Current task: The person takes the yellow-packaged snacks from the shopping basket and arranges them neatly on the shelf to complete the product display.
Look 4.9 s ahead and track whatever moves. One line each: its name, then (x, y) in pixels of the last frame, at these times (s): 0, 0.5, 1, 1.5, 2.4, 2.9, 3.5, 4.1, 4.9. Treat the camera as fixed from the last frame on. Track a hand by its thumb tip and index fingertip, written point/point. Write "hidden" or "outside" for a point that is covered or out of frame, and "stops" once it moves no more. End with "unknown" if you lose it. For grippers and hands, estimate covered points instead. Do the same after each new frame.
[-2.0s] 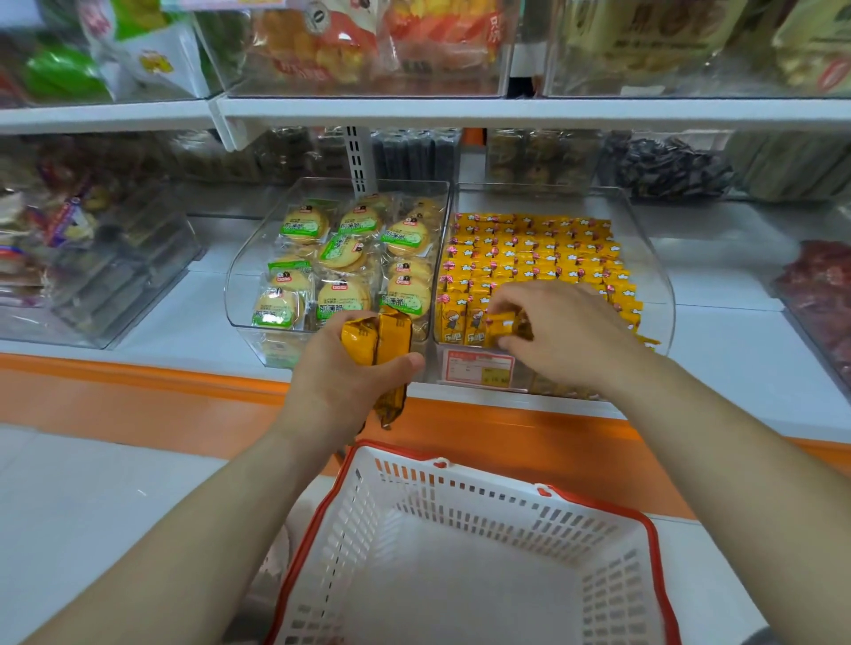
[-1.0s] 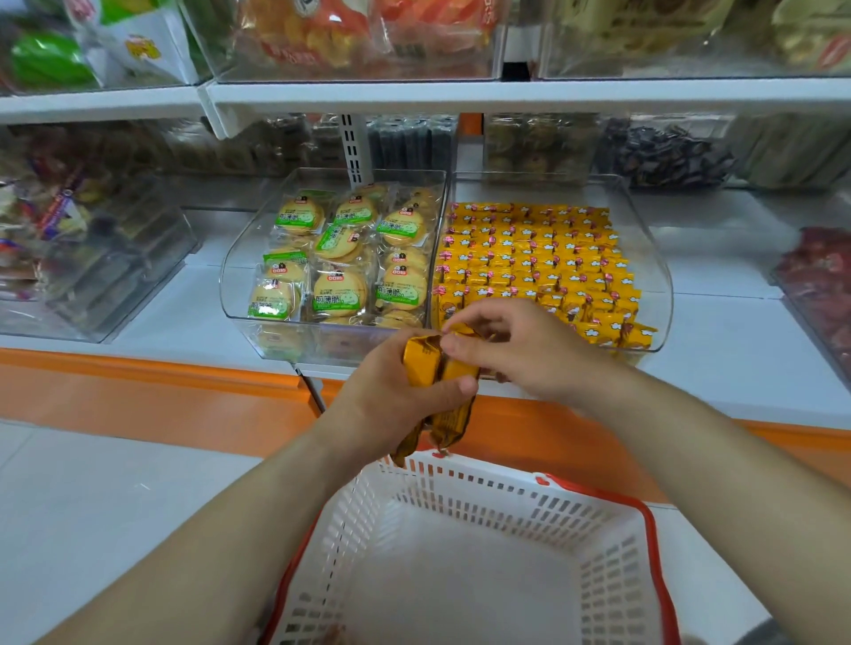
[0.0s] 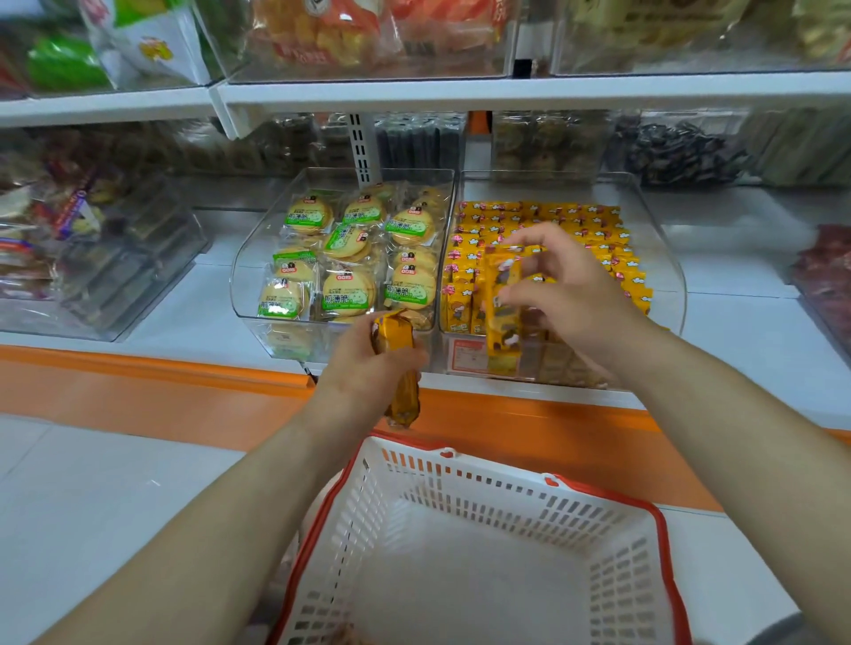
yellow snack packet: (503, 306) (485, 312) hidden hidden hidden hidden hidden hidden hidden
yellow snack packet: (398, 370) (401, 365) (429, 362) (433, 347) (470, 305) (459, 328) hidden hidden hidden
yellow snack packet: hidden hidden hidden hidden hidden hidden outside outside (507, 593)
yellow snack packet: hidden hidden hidden hidden hidden hidden outside outside (446, 614)
left hand: (423, 348)/(415, 328) (433, 353)/(409, 323) (467, 379)/(433, 322) (451, 358)/(426, 322) (453, 341)/(427, 323) (432, 356)/(425, 328) outside/(447, 622) outside (475, 614)/(448, 592)
right hand: (492, 291)/(499, 244) (482, 319)/(483, 323) (432, 334)/(421, 312) (458, 368)/(457, 370) (474, 292)/(477, 270) (468, 352)/(466, 330) outside/(507, 625) outside (484, 616)/(500, 599)

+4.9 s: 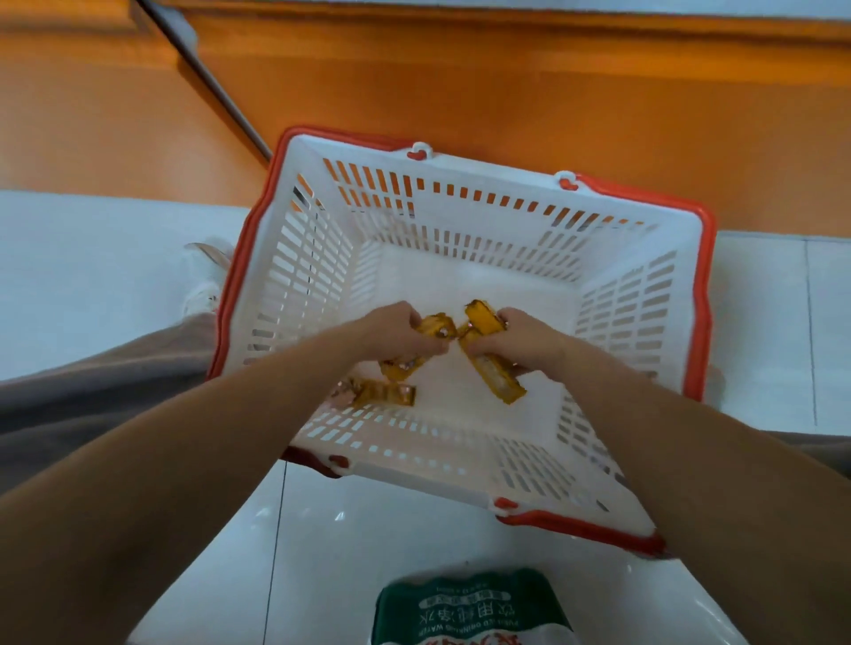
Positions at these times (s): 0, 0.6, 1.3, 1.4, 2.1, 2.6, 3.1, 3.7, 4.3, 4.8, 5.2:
yellow snack packet: (487, 323) outside hidden outside hidden hidden outside hidden hidden outside outside
yellow snack packet: (493, 368) (596, 70) hidden hidden hidden hidden hidden hidden hidden hidden hidden
yellow snack packet: (418, 346) (466, 37) hidden hidden hidden hidden hidden hidden hidden hidden hidden
left hand: (450, 344)/(421, 328) outside unknown
right hand: (459, 345)/(478, 331) outside outside outside unknown

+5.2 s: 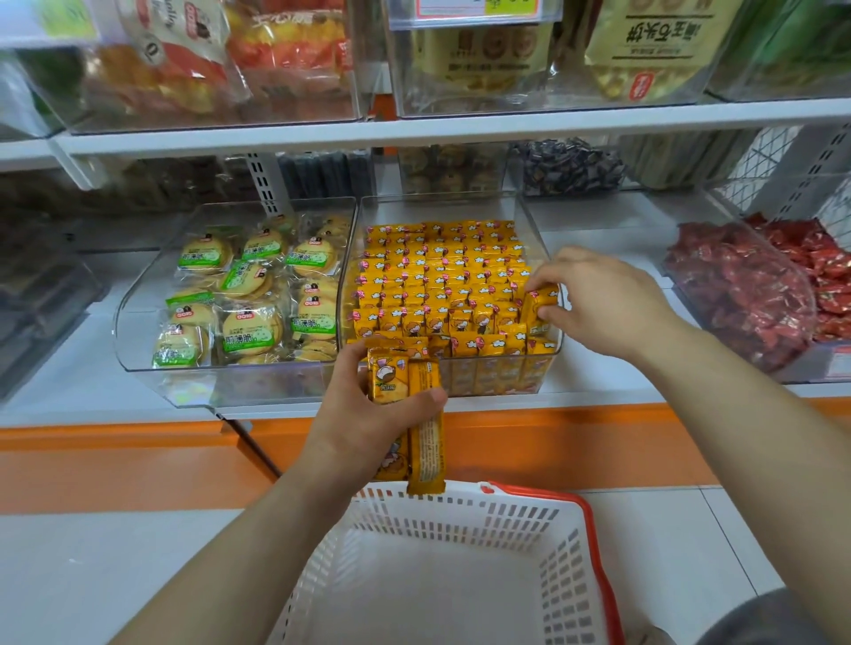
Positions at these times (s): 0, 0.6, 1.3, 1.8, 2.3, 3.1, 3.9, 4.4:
yellow snack packet: (539, 310) (533, 327) (520, 316) (530, 322) (530, 322) hidden hidden hidden
yellow snack packet: (425, 426) (428, 429) (436, 429) (442, 390) (470, 350) (534, 298) (520, 330) (512, 325)
yellow snack packet: hidden hidden hidden (412, 390) (405, 372) (406, 376) (409, 381) (413, 383)
yellow snack packet: (390, 411) (393, 416) (398, 416) (380, 401) (372, 394) (372, 396) (375, 398) (379, 399)
left hand: (443, 395)/(396, 336) (445, 401)/(399, 340) (453, 397)/(403, 342) (416, 351)/(390, 341) (418, 370)/(389, 338) (419, 371)/(384, 335) (422, 377)/(384, 339) (424, 381)/(386, 338)
right hand: (539, 305)/(524, 283) (525, 328)/(513, 307) (508, 310)/(507, 300) (430, 396)/(418, 359) (460, 350)/(458, 325) (533, 302)/(541, 263) (519, 309)/(510, 295) (502, 306)/(491, 287)

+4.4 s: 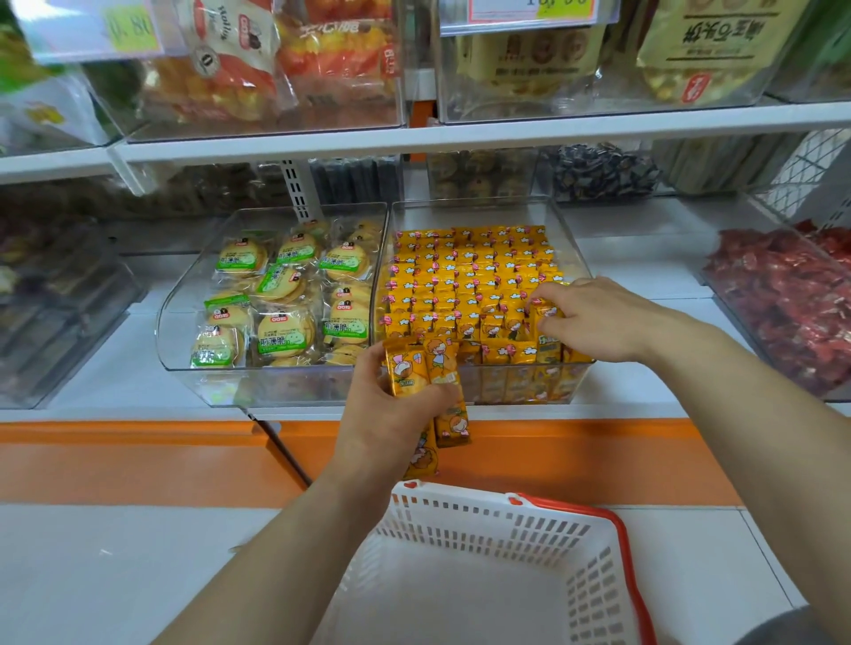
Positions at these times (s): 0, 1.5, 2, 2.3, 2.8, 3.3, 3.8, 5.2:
yellow snack packet: (547, 332) (557, 329) (558, 337) (556, 350) (568, 345) hidden hidden hidden
yellow snack packet: (447, 390) (436, 387) (441, 389) (444, 389) (453, 389) (453, 386) (551, 317) (527, 334)
left hand: (459, 387)/(420, 343) (446, 383)/(411, 341) (454, 383)/(413, 338) (455, 385)/(417, 341) (463, 383)/(424, 337) (477, 383)/(440, 343) (456, 381)/(431, 350) (469, 388)/(440, 349)
right hand: (537, 312)/(524, 293) (530, 345)/(553, 334) (531, 353)/(537, 308) (550, 332)/(557, 334) (543, 345)/(536, 337) (456, 357)/(448, 311) (553, 304)/(563, 274) (511, 297)/(527, 315)

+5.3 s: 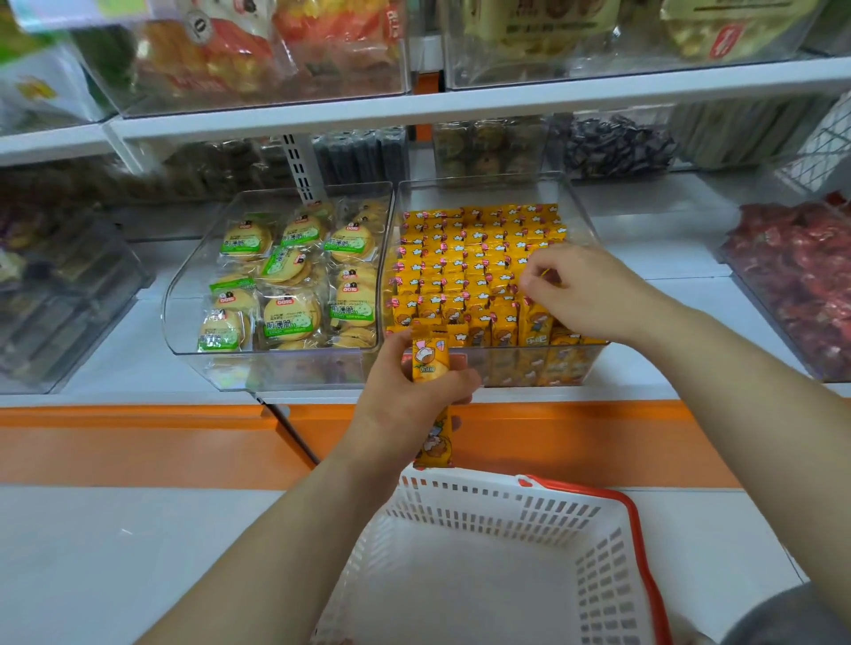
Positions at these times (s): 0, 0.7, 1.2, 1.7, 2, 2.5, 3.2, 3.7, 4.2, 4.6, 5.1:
yellow snack packet: (431, 398) (420, 393) (423, 393) (447, 365) (490, 239) (629, 224) (560, 381) (547, 383) (540, 390) (542, 384) (442, 340)
yellow snack packet: hidden hidden hidden hidden hidden hidden (557, 349) (546, 354) (539, 360) (546, 354) (482, 334)
left hand: (479, 370)/(449, 332) (465, 362)/(441, 330) (465, 362)/(441, 331) (489, 348)/(464, 306) (539, 196)/(507, 209) (558, 188)/(559, 207) (527, 293)/(528, 294) (535, 297)/(532, 297) (541, 302)/(533, 301) (533, 301)/(530, 304) (478, 338)/(483, 333)
right hand: (519, 275)/(525, 298) (518, 280)/(543, 308) (510, 289)/(554, 320) (520, 288)/(531, 291) (547, 234)/(522, 200) (632, 236)/(606, 239) (564, 411)/(531, 324) (552, 408)/(533, 337) (549, 417)/(536, 342) (550, 412)/(535, 333) (478, 359)/(477, 318)

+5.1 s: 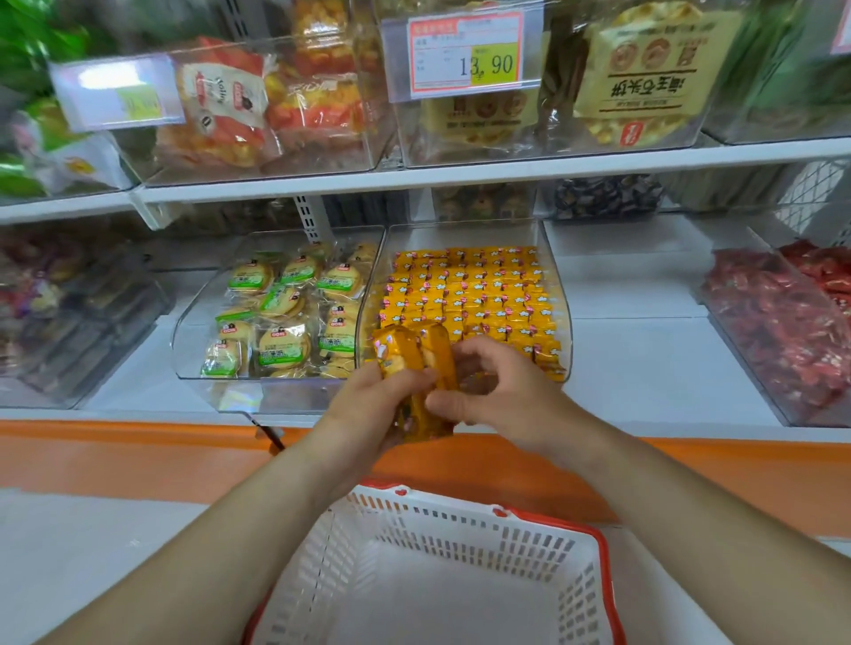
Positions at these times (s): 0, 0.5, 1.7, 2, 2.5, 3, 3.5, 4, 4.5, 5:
yellow snack packet: (402, 376) (374, 365) (384, 324) (395, 316) (410, 322) (424, 334) (431, 338) (394, 346) (400, 348) (401, 352)
yellow snack packet: (437, 372) (487, 341) (445, 334) (441, 354) (458, 350) (463, 354) (468, 342) (468, 349) (473, 360) (474, 364)
left hand: (435, 375)/(443, 370) (400, 369)/(393, 355) (408, 320)/(400, 317) (422, 316)/(405, 301) (437, 327)/(414, 297) (450, 340)/(431, 319) (457, 352)/(437, 331) (413, 356)/(403, 343) (421, 349)/(406, 334) (420, 355)/(408, 338)
right hand: (423, 396)/(434, 357) (495, 329)/(507, 306) (454, 349)/(457, 329) (436, 367)/(446, 343) (473, 329)/(464, 328) (477, 331)/(471, 334) (457, 342)/(459, 316) (458, 361)/(459, 323) (459, 358)/(455, 341) (461, 366)/(455, 342)

